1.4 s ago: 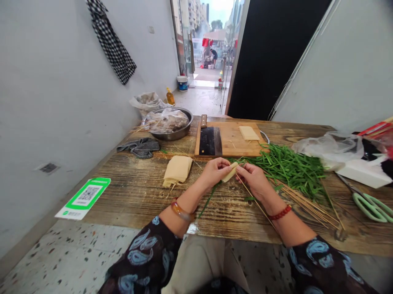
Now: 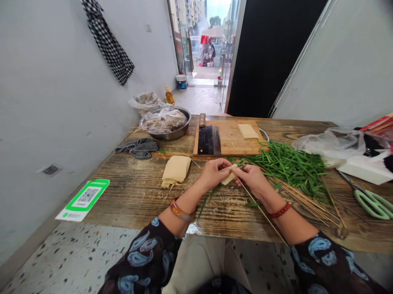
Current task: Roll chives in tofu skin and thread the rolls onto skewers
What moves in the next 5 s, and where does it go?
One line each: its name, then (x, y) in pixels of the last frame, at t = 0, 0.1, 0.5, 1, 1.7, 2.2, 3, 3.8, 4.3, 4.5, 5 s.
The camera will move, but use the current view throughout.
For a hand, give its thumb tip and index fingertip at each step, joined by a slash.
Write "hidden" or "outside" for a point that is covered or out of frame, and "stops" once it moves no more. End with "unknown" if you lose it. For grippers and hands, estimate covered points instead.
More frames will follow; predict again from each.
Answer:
tofu skin chive roll: (230, 168) (230, 168) (229, 167) (228, 165) (227, 163) (224, 160) (225, 161) (220, 158) (220, 157) (219, 156) (231, 170)
tofu skin chive roll: (228, 178) (228, 179) (230, 181) (231, 184) (230, 182) (231, 182) (228, 178) (225, 178) (232, 173) (232, 172) (237, 164)
bamboo skewer: (259, 207) (259, 207) (261, 209) (263, 209) (260, 210) (258, 204) (257, 201) (252, 204) (256, 204) (256, 203) (254, 199)
left hand: (231, 170)/(233, 169) (230, 171)/(233, 170) (228, 170)/(233, 169) (230, 167)/(230, 165) (232, 166)/(229, 164) (228, 163)/(226, 160) (229, 164)/(226, 161) (222, 161)/(221, 159) (222, 161)/(223, 157) (223, 159)/(223, 156) (231, 173)/(236, 172)
right hand: (231, 169)/(234, 174) (230, 170)/(234, 174) (233, 172)/(236, 176) (235, 174)/(239, 177) (234, 172)/(236, 176) (236, 172)/(238, 175) (234, 168)/(234, 172) (230, 169)/(232, 172) (237, 166)/(238, 170) (238, 165)/(239, 169) (231, 163)/(233, 167)

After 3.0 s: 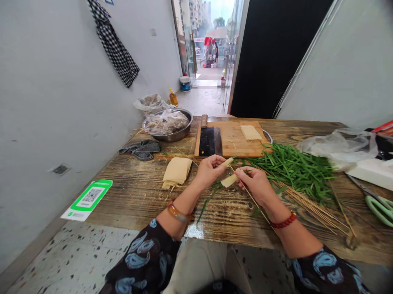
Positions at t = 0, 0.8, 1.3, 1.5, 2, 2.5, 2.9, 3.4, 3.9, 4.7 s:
tofu skin chive roll: (226, 163) (221, 160) (221, 159) (220, 158) (232, 173) (234, 172) (232, 170) (230, 168) (233, 169) (224, 159)
tofu skin chive roll: (229, 180) (226, 181) (233, 176) (233, 175) (238, 166) (235, 162) (232, 160) (236, 158) (236, 157) (237, 176)
bamboo skewer: (258, 207) (252, 209) (257, 209) (257, 208) (255, 204) (261, 202) (276, 219) (266, 202) (266, 202) hidden
left hand: (230, 167)/(227, 163) (223, 164)/(223, 161) (223, 163)/(224, 159) (224, 162)/(224, 158) (232, 176)/(237, 175) (228, 175)/(238, 173) (226, 173)/(236, 171) (233, 172)/(236, 167) (233, 174)/(238, 169) (227, 164)/(228, 158)
right hand: (235, 171)/(235, 175) (231, 171)/(233, 175) (239, 169)/(240, 172) (240, 167)/(241, 171) (233, 165)/(235, 169) (236, 171)/(236, 171) (244, 183)/(246, 187) (249, 167)/(243, 164) (234, 162)/(235, 162) (237, 170)/(235, 174)

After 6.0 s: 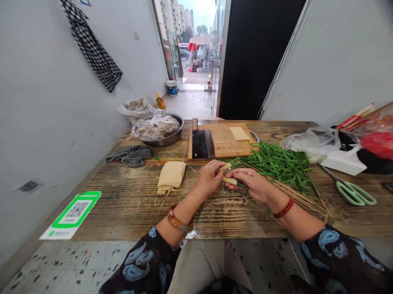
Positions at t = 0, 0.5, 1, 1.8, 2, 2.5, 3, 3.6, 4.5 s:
tofu skin chive roll: (225, 167) (223, 166) (227, 173) (229, 173) (230, 172) (229, 172) (229, 173) (227, 171) (218, 162)
tofu skin chive roll: (230, 180) (229, 178) (226, 182) (229, 179) (232, 176) (231, 176) (231, 176) (228, 174) (221, 166)
left hand: (221, 171)/(229, 167) (221, 171)/(226, 167) (228, 176)/(232, 173) (225, 174)/(235, 171) (231, 177)/(235, 172) (234, 180)/(236, 172) (234, 180)/(236, 174) (231, 178)/(231, 170) (221, 167)/(221, 161)
right hand: (230, 175)/(227, 177) (231, 181)/(228, 177) (232, 180)/(227, 180) (234, 178)/(229, 176) (234, 178)/(230, 176) (235, 176)/(234, 174) (235, 178)/(231, 168) (234, 174)/(232, 169) (243, 182)/(244, 185)

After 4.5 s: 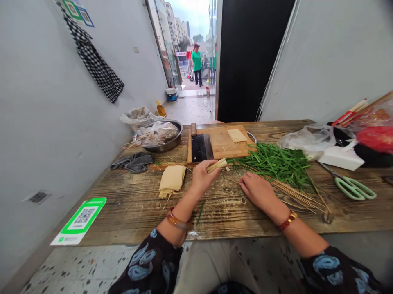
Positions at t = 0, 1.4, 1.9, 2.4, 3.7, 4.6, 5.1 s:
bamboo skewer: hidden (245, 193) (247, 199) (248, 201) stops
left hand: (219, 169)/(218, 163) (219, 169)/(218, 163) (220, 169)/(220, 164) (220, 170)/(219, 164) (221, 172)/(221, 167) (223, 174)/(222, 168) (224, 175)/(224, 170)
right hand: (242, 183)/(243, 186) (233, 180)/(224, 173) (232, 179)/(224, 172) (232, 178)/(224, 171) (233, 179)/(228, 178) stops

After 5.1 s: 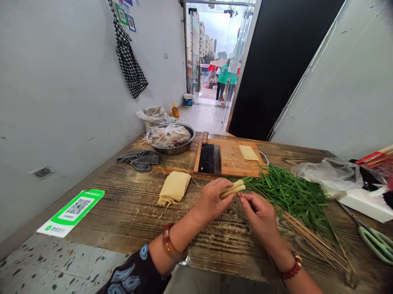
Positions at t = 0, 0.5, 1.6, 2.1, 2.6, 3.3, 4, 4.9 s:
tofu skin chive roll: (232, 186) (229, 183) (236, 184) (231, 190) (230, 193) (224, 193) (227, 190) (227, 190)
tofu skin chive roll: (234, 190) (231, 188) (238, 190) (232, 195) (231, 200) (224, 200) (228, 196) (228, 197)
bamboo skewer: (259, 237) (254, 236) (260, 231) (247, 243) stops
left hand: (234, 195)/(235, 189) (230, 191)/(231, 184) (233, 192)/(231, 178) (227, 197)/(227, 192) (222, 190)/(221, 193) (216, 198)/(222, 196) (221, 191)/(228, 189) (220, 190)/(228, 189)
right hand: (242, 199)/(237, 200) (239, 203)/(234, 198) (245, 194)/(241, 193) (257, 208)/(251, 204) (262, 224)/(256, 219) (231, 200)/(227, 198) (235, 199)/(231, 198) (228, 191)/(226, 191)

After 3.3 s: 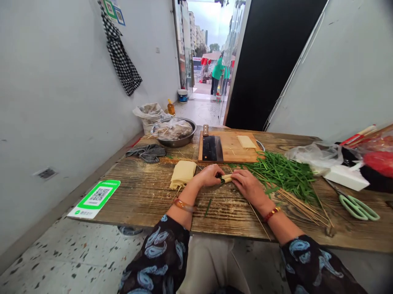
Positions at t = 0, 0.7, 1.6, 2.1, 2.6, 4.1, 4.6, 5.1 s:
tofu skin chive roll: (227, 176) (229, 173) (229, 173) (229, 175) (230, 176) (226, 168) stops
left hand: (220, 181)/(225, 179) (224, 174)/(230, 172) (223, 173)/(230, 172) (226, 175)/(228, 173) (223, 176)/(226, 176) (181, 172)/(181, 167) (186, 180)/(185, 172) (190, 179)/(189, 172)

